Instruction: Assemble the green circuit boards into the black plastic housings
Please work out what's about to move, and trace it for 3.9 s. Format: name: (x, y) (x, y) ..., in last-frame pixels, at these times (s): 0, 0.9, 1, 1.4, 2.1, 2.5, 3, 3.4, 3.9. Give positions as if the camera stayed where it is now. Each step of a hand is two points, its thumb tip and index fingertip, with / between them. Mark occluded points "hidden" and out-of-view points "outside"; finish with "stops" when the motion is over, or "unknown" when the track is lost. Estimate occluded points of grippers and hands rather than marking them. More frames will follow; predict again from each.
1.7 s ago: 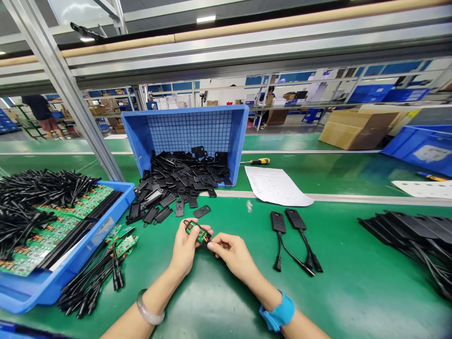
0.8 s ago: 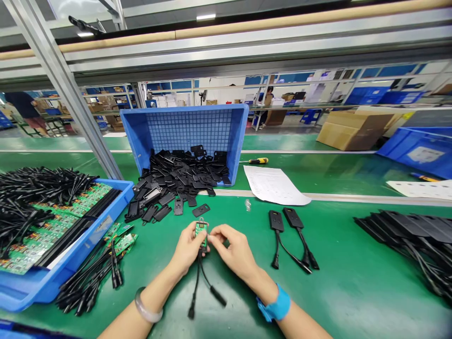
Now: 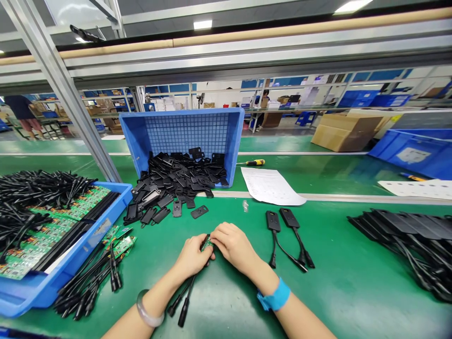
green circuit board with cables: (207, 243) (201, 233) (201, 229) (201, 230) hidden hidden hidden hidden hidden
black housing base: (205, 243) (200, 235) (200, 231) (201, 232) (210, 238) (209, 240) (254, 215) (263, 214) hidden
black housing cover: (199, 212) (195, 211) (195, 211) (213, 219) (210, 236) (210, 238) (254, 213) (265, 212) (270, 212)
assembled black unit with cables: (273, 221) (273, 221) (273, 221) (273, 221) (273, 221) (273, 221) (273, 221) (277, 212) (281, 212)
left hand: (212, 247)/(215, 248) (213, 243)/(209, 233) (212, 241)/(207, 230) (213, 240)/(208, 228) (223, 250)/(220, 240) (224, 248)/(219, 240) (222, 256)/(217, 228) (221, 254)/(220, 238) (214, 250)/(219, 240)
right hand: (212, 236)/(211, 242) (202, 212)/(198, 208) (201, 212)/(200, 213) (221, 211)/(216, 211) (214, 225)/(216, 222) (212, 225)/(211, 231) (253, 221)/(252, 215) (271, 221)/(265, 211) (271, 218)/(287, 211)

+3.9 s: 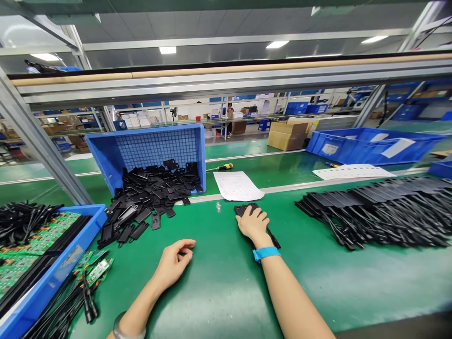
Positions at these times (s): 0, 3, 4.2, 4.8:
black housing cover: (239, 211) (249, 217) stops
assembled black unit with cables: (247, 209) (258, 215) stops
assembled black unit with cables: (255, 209) (264, 212) stops
left hand: (192, 255)/(197, 245) (186, 245)/(183, 231) (188, 237)/(185, 230) (180, 230)/(179, 230)
right hand: (241, 216)/(253, 208) (192, 246)/(192, 238) (192, 237)/(189, 239) (187, 249)/(193, 249)

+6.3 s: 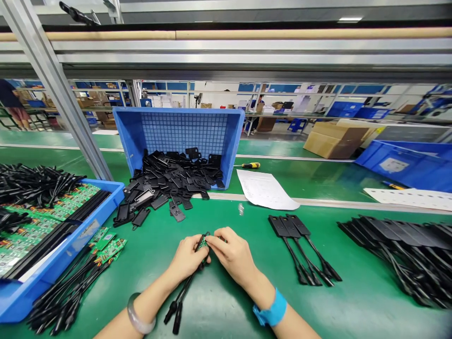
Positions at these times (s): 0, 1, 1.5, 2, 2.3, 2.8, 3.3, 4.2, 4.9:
green circuit board with cables: (203, 243) (203, 243) (196, 236) (195, 234) (201, 235) hidden hidden hidden hidden
black housing base: (201, 244) (202, 243) (199, 237) (198, 235) (203, 237) (207, 243) (208, 244) (271, 227) (271, 227)
black housing cover: hidden hidden hidden (194, 207) (220, 223) (208, 241) (209, 242) (271, 226) (271, 226)
left hand: (208, 249)/(210, 252) (207, 249)/(208, 251) (205, 231)/(203, 234) (202, 233)/(205, 232) (216, 254)/(211, 238) (220, 264)/(216, 241) (219, 256)/(219, 242) (210, 251)/(214, 248) (70, 270)/(79, 263)
right hand: (211, 240)/(205, 240) (210, 238)/(210, 245) (215, 205)/(214, 210) (196, 210)/(191, 200) (221, 217)/(220, 211) (214, 234)/(215, 229) (216, 228)/(214, 239) (220, 241)/(217, 236) (218, 246)/(214, 238)

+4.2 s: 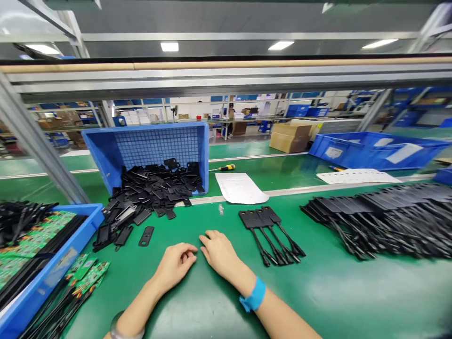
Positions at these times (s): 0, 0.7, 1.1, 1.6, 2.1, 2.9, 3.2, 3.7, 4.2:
black housing base: (210, 242) hidden hidden hidden hidden (175, 236) (176, 239) (176, 242) (178, 243)
left hand: (196, 256)/(200, 252) (46, 310)/(57, 300) (48, 298)/(60, 286) (91, 257)/(93, 249) (131, 234)/(132, 234) (179, 240)/(177, 222) (181, 238)/(180, 227) (179, 233)/(178, 231) (181, 236)/(179, 232)
right hand: (205, 244)/(202, 241) (204, 250)/(200, 243) (204, 251)/(200, 243) (190, 263)/(183, 258) (190, 246)/(185, 243) (197, 246)/(186, 240) (195, 249)/(183, 244) (193, 252)/(185, 250) (186, 254)/(192, 265)

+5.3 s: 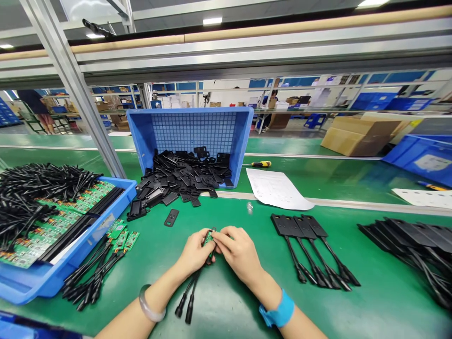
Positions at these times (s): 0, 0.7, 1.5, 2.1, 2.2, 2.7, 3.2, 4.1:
green circuit board with cables: (209, 239) (210, 242) (204, 230) (201, 225) (204, 225) hidden hidden hidden
black housing base: (208, 240) (209, 242) (204, 232) (201, 227) (204, 227) (216, 238) (215, 242) (269, 218)
black housing cover: hidden hidden hidden hidden (223, 206) (217, 235) (216, 240) (270, 216)
left hand: (218, 241)/(219, 241) (214, 248)/(221, 247) (217, 233)/(210, 226) (214, 230)/(208, 224) (216, 233)/(211, 227) (229, 256)/(224, 234) (227, 252)/(226, 239) (226, 250)/(216, 222)
right hand: (218, 237)/(211, 236) (216, 236)/(214, 242) (230, 200)/(232, 204) unknown

